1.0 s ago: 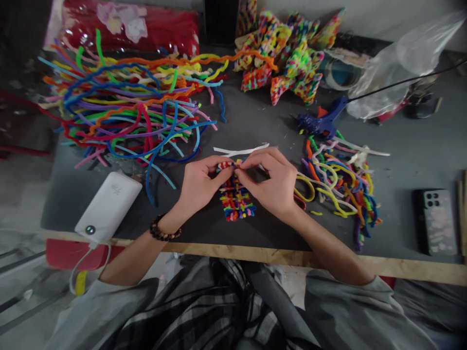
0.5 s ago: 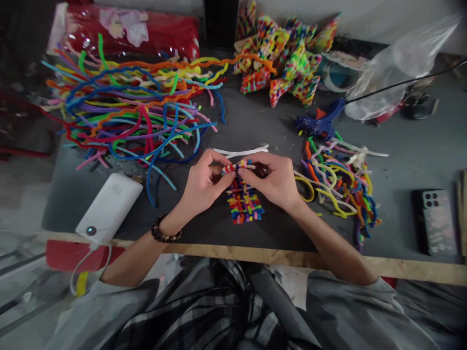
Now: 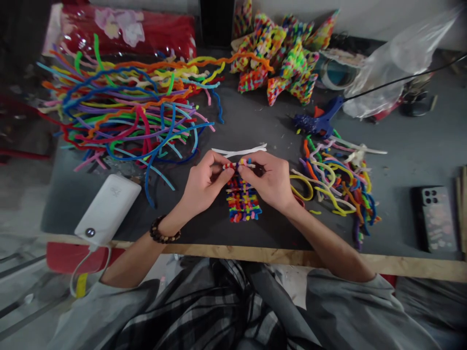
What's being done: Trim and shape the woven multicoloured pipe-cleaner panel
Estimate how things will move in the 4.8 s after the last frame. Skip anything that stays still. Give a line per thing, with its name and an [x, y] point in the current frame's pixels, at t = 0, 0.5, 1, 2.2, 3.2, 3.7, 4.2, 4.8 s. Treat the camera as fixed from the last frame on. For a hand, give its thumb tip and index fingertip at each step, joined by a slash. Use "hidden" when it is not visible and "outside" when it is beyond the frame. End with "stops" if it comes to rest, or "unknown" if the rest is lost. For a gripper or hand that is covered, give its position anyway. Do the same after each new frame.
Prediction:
woven multicoloured pipe-cleaner panel: [242, 193] [237, 193] [235, 195] [234, 198] [238, 196] [238, 193] [237, 197] [232, 195]
left hand: [236, 170]/[227, 169] [229, 168]/[223, 171] [234, 170]/[232, 166] [230, 171]/[233, 170] [235, 173]/[233, 168] [238, 173]/[236, 159] [236, 174]/[234, 171] [230, 168]/[229, 165]
right hand: [241, 167]/[239, 166] [237, 168]/[236, 160] [238, 167]/[235, 160] [242, 171]/[232, 172] [240, 169]/[239, 169] [245, 164]/[238, 155] [244, 172]/[233, 176] [240, 171]/[236, 172]

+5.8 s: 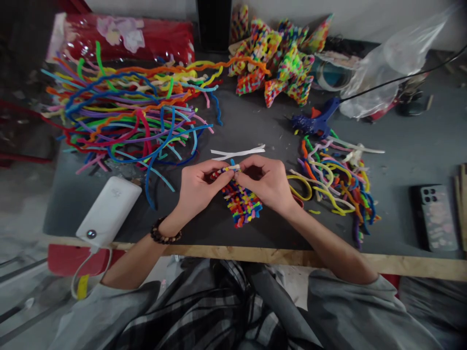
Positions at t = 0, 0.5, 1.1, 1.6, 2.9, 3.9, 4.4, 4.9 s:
right hand: [236, 175]/[237, 175] [239, 170]/[237, 170] [244, 172]/[234, 174] [240, 167]/[238, 168] [245, 169]/[235, 170] [243, 172]/[236, 177] stops

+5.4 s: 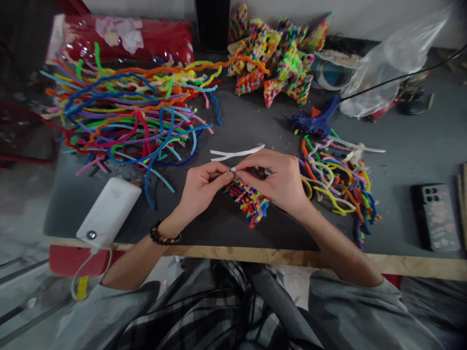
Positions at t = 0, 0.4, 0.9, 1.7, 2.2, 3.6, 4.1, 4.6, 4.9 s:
left hand: [236, 176]/[234, 178] [234, 174]/[233, 177] [236, 175]/[235, 176] [235, 182]/[237, 178] [241, 181]/[237, 177] [236, 179]/[235, 180] [234, 179]/[235, 175] [233, 184]/[219, 179] [233, 183]/[218, 179]
right hand: [242, 170]/[236, 172] [240, 171]/[234, 178] [239, 175]/[240, 184] [244, 178]/[238, 185] [243, 170]/[241, 171] [236, 180]/[238, 175] [238, 174]/[237, 172] [241, 176]/[240, 178] [241, 174]/[237, 178]

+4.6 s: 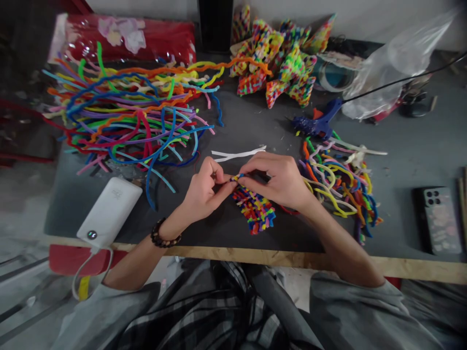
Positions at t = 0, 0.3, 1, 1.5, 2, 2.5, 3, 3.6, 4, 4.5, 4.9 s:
woven multicoloured pipe-cleaner panel: [252, 203] [252, 204] [248, 193] [249, 194] [248, 199] [238, 180] [233, 174] [237, 182] [233, 182] [236, 181] [241, 183]
left hand: [235, 185]/[220, 180] [235, 184]/[219, 180] [239, 180]/[237, 173] [236, 182]/[237, 174] [238, 180]/[235, 177] [232, 172]/[230, 170] [235, 172]/[231, 168] [233, 176]/[235, 173] stops
right hand: [243, 177]/[241, 179] [243, 175]/[239, 179] [248, 174]/[240, 174] [248, 175]/[241, 175] [246, 178]/[240, 179] [241, 186]/[236, 184] [246, 172]/[241, 173] [244, 170]/[233, 170] [241, 173]/[229, 174] [243, 171]/[231, 171] [245, 168]/[236, 168]

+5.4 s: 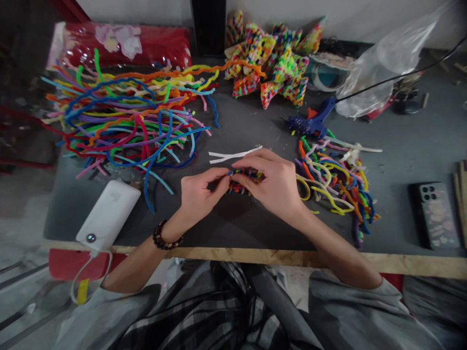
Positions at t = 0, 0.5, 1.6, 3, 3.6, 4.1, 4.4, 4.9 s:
woven multicoloured pipe-cleaner panel: [239, 183] [234, 181] [244, 191] [244, 190] [241, 190] [234, 187] [241, 185] [248, 188]
left hand: [229, 177]/[233, 174] [230, 177]/[235, 173] [228, 178]/[232, 175] [231, 177]/[232, 175] [233, 176]/[232, 175] [228, 175]/[229, 173] [234, 180]/[234, 173] [233, 183]/[222, 175]
right hand: [237, 172]/[233, 169] [240, 171]/[230, 169] [241, 172]/[235, 172] [241, 170]/[235, 172] [242, 170]/[232, 170] [239, 179]/[229, 182] [242, 171]/[233, 174] [239, 177]/[235, 172]

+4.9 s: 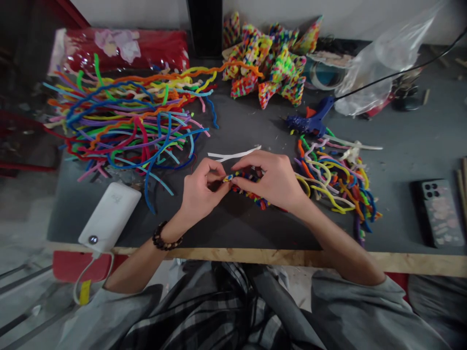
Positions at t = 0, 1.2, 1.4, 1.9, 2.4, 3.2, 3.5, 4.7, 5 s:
woven multicoloured pipe-cleaner panel: [247, 189] [247, 191] [248, 193] [245, 194] [246, 192] [229, 180] [229, 181] [235, 177] [230, 180]
left hand: [232, 183]/[221, 176] [229, 181]/[227, 170] [230, 179]/[229, 176] [229, 180]/[230, 177] [228, 179]/[229, 177] [234, 175]/[230, 175] stops
right hand: [237, 177]/[234, 172] [241, 176]/[234, 174] [242, 175]/[234, 175] [242, 177]/[236, 176] [242, 172]/[237, 163] [247, 174]/[229, 163] [245, 173]/[226, 168] [235, 177]/[229, 176] [239, 170]/[232, 168]

